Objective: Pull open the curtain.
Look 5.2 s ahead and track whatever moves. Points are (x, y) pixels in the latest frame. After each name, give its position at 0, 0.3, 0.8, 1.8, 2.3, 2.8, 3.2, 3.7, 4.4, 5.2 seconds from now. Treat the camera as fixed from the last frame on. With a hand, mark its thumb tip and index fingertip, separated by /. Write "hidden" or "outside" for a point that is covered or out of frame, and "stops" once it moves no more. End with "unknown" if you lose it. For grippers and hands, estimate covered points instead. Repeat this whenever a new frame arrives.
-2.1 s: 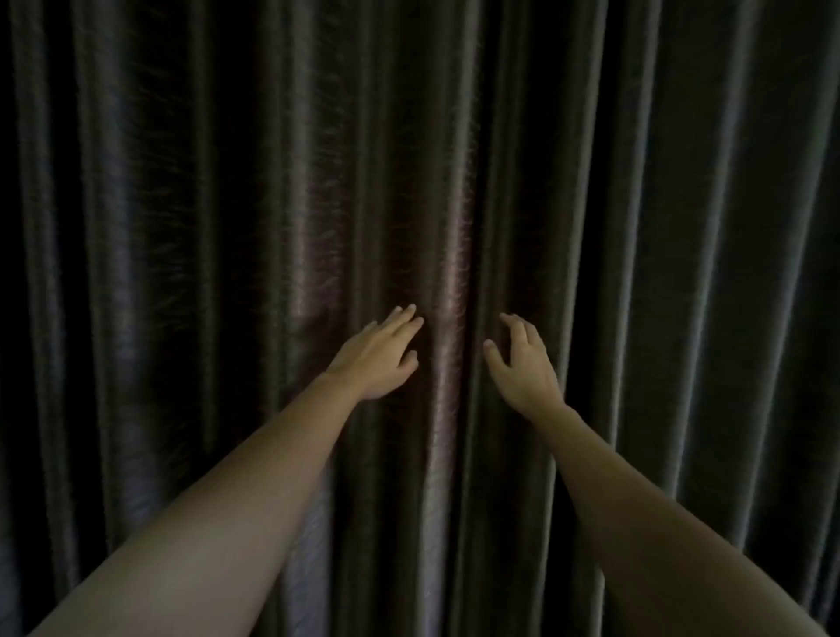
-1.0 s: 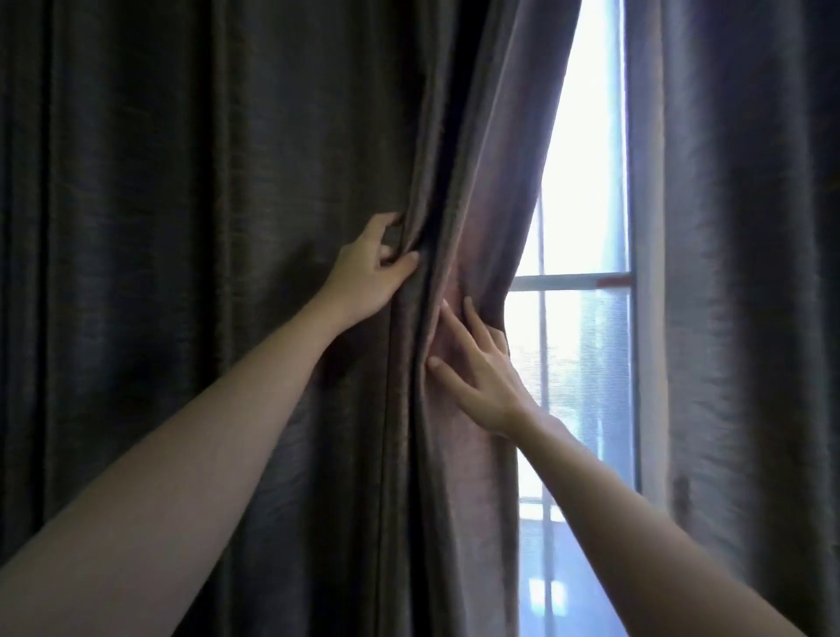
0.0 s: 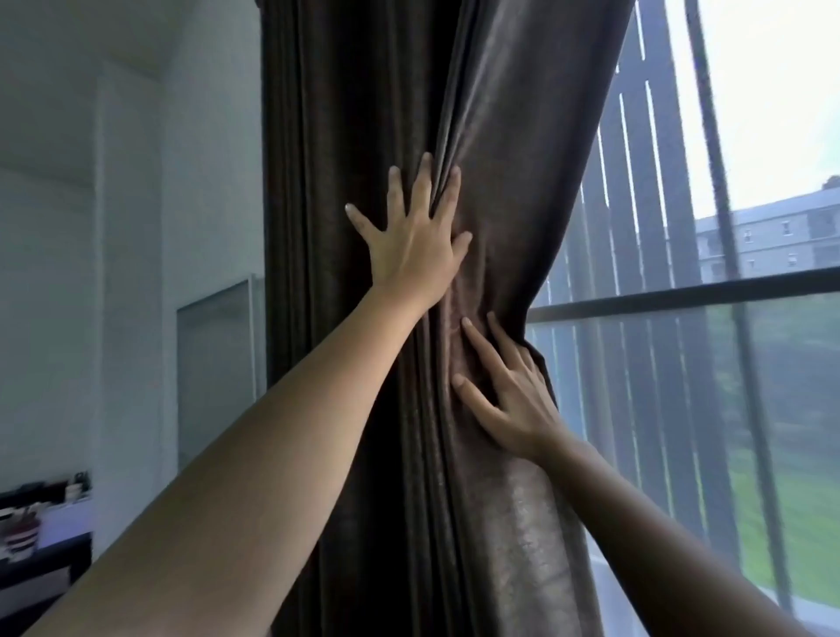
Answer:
brown curtain panel: (427, 322) (357, 323) (309, 313) (301, 337) (329, 338) (329, 338) hidden hidden hidden hidden
left hand: (461, 231)/(450, 167) (376, 251)/(356, 186) (295, 282)/(254, 247) (315, 323)/(263, 257) (490, 222)/(471, 160) outside unknown
right hand: (449, 375)/(456, 313) (360, 364)/(372, 312) (282, 370)/(300, 328) (323, 396)/(342, 342) (586, 394)/(615, 284) outside unknown

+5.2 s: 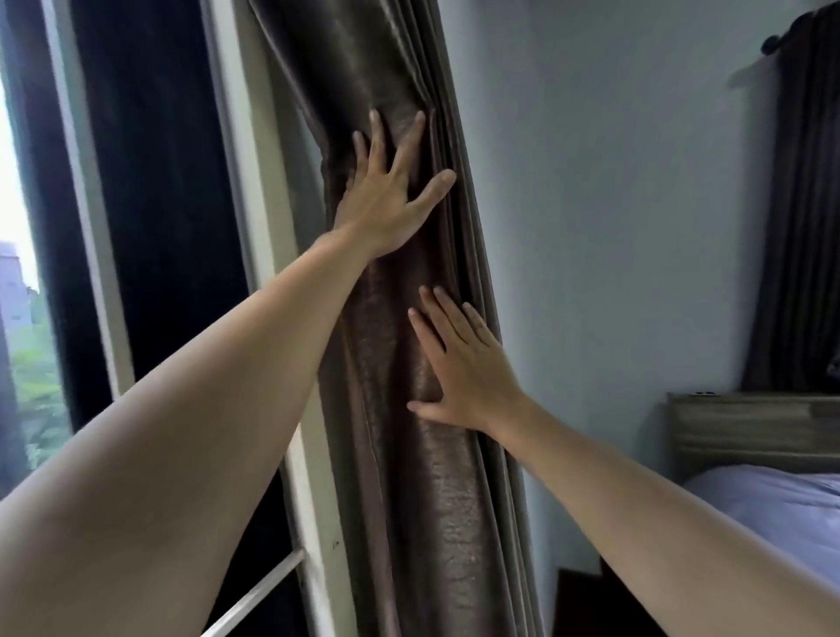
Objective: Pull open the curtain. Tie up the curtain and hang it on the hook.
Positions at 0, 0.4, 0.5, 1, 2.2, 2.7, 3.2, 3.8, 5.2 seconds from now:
brown curtain panel: (413, 289) (424, 293) (430, 290) (472, 279) (373, 452) (448, 559) (519, 552) (549, 605) (495, 587)
left hand: (450, 175)/(418, 115) (449, 198)/(421, 147) (445, 199)/(417, 148) (446, 191)/(390, 152) outside outside outside (410, 610)/(392, 632) outside
right hand: (410, 400)/(416, 302) (417, 387)/(417, 307) (409, 388)/(406, 308) (465, 355)/(487, 265) outside/(305, 620) outside outside outside outside

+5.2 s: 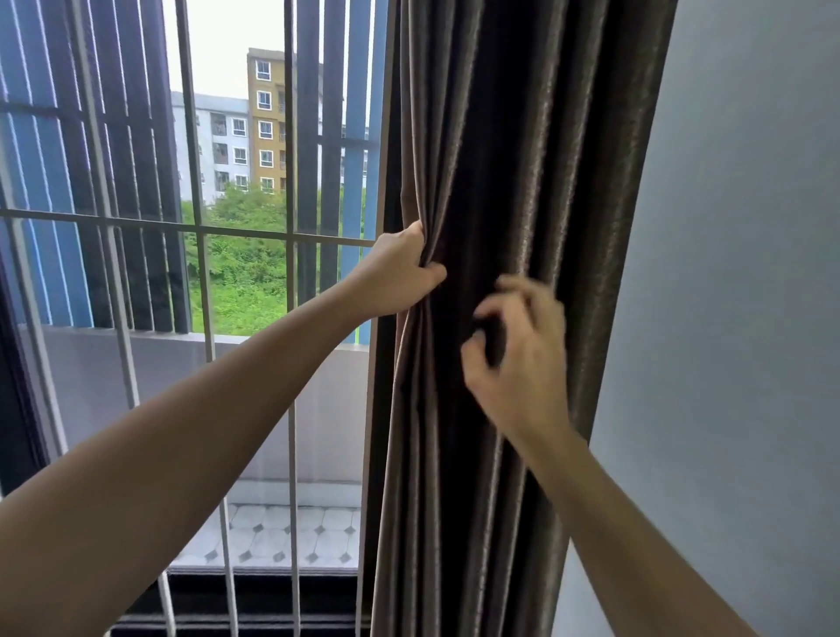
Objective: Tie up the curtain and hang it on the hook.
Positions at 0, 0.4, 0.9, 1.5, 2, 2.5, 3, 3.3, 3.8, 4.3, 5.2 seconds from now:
brown curtain panel: (505, 263) (507, 307) (516, 318) (493, 322) (514, 331) (519, 338) (517, 345) (511, 348) (479, 357) (466, 367) (482, 309)
left hand: (442, 267)/(436, 261) (436, 274)/(434, 233) (439, 296)/(457, 282) (448, 292)/(447, 252) (451, 295)/(441, 271) (458, 291)/(465, 260) (494, 293)/(483, 275) (461, 287)/(447, 250) (469, 292)/(469, 262) (469, 288)/(467, 252) (454, 308)/(467, 307)
right hand: (474, 329)/(483, 297) (459, 338)/(464, 320) (440, 398)/(431, 371) (507, 262)/(571, 200) (454, 376)/(451, 347) (447, 412)/(443, 372) (446, 428)/(440, 402) (460, 474)/(444, 446) (521, 359)/(516, 334) (468, 410)/(454, 382) (535, 263)/(475, 270)

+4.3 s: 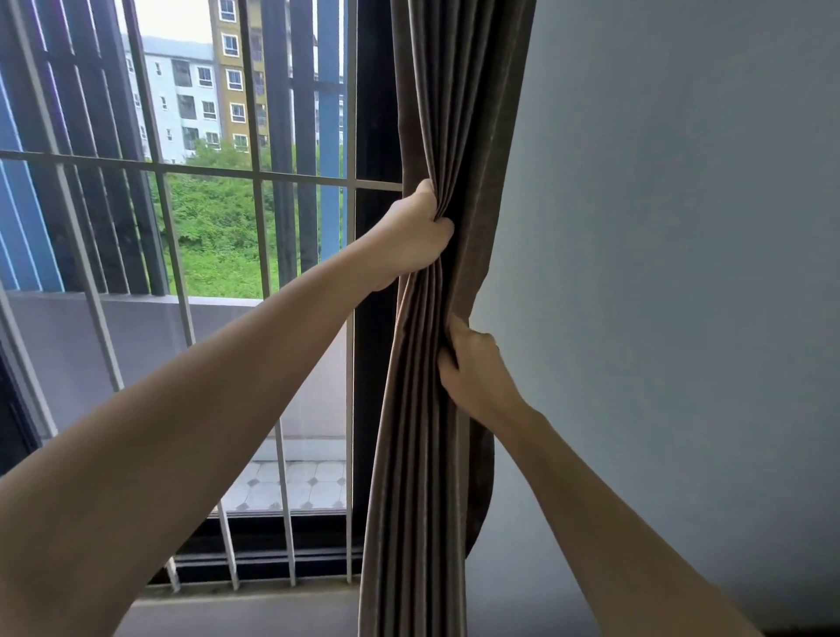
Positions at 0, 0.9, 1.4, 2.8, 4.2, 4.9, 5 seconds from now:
brown curtain panel: (440, 302) (454, 242) (442, 252) (665, 333) (446, 292) (465, 288) (465, 293)
brown fabric tieback strap: hidden hidden hidden (480, 489) (379, 435) (377, 457) (377, 462)
left hand: (441, 220)/(439, 185) (425, 239)/(437, 237) (422, 212)/(423, 217) (478, 408)/(459, 402) (422, 398)/(410, 386) (431, 398)/(417, 418) (427, 412)/(418, 427)
right hand: (442, 345)/(429, 318) (507, 194)/(448, 204) (486, 223)/(423, 222) (636, 308)/(628, 289) (416, 317)/(427, 287) (439, 299)/(449, 287) (435, 295)/(453, 286)

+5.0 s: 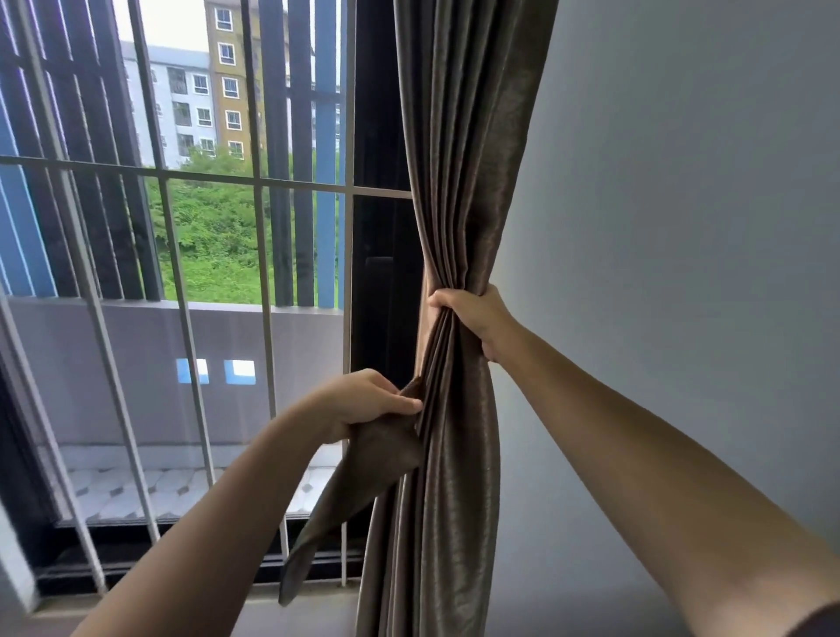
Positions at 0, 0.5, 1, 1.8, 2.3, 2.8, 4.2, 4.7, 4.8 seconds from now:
brown curtain panel: (459, 296) (453, 308) (452, 311) (443, 303) (438, 312) (455, 314) (451, 325) stops
brown fabric tieback strap: (374, 460) (431, 460) (498, 457) (496, 432) (489, 421) (461, 391) (448, 403) stops
left hand: (423, 410)/(414, 425) (459, 395)/(442, 420) (474, 405)/(471, 412) (471, 367)/(425, 353) (467, 367)/(426, 357) (486, 400)/(445, 366) (427, 361)/(416, 355) (412, 360)/(408, 359) (418, 359)/(423, 341)
right hand: (430, 297)/(447, 289) (422, 289)/(430, 284) (423, 288)/(426, 293) (433, 338)/(424, 319) (471, 400)/(466, 372) (486, 356)/(486, 373) (434, 407)/(430, 361) (431, 400)/(437, 348) (427, 398)/(436, 342)

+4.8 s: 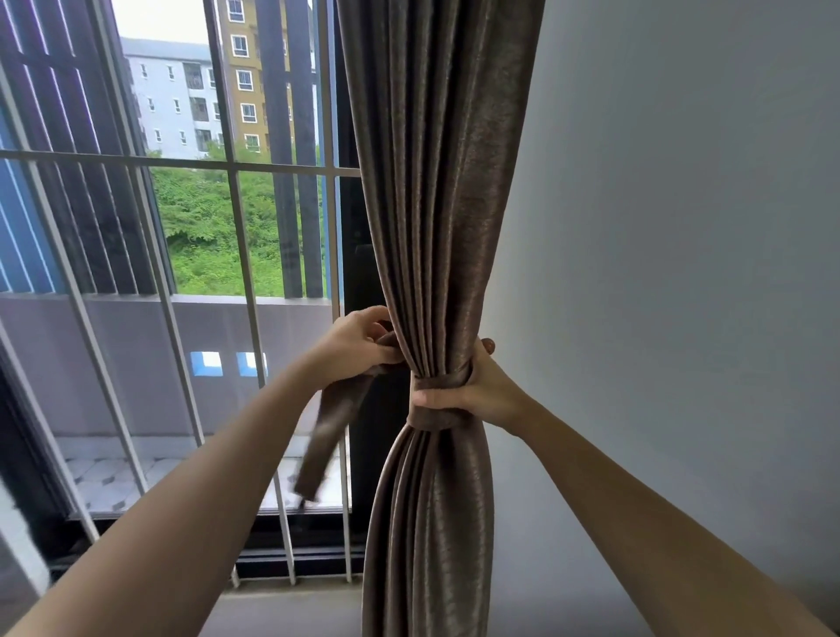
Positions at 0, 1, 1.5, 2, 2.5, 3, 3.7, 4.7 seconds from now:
brown curtain panel: (438, 322) (446, 323) (434, 324) (430, 323) (428, 327) (423, 326) (425, 322) (411, 317)
brown fabric tieback strap: (433, 401) (433, 395) (430, 393) (428, 398) (445, 406) (445, 396) (452, 379) (432, 381)
left hand: (407, 354)/(411, 334) (389, 351)/(379, 351) (380, 402)/(367, 397) (399, 428)/(378, 430) (422, 402)/(439, 405) (431, 373)/(413, 378) (440, 370)/(415, 368) (414, 369)/(386, 366)
right hand: (412, 398)/(427, 335) (432, 397)/(445, 349) (474, 413)/(462, 352) (469, 419)/(446, 350) (474, 422)/(442, 356) (442, 422)/(442, 352) (473, 347)/(465, 347) (482, 356)/(481, 358)

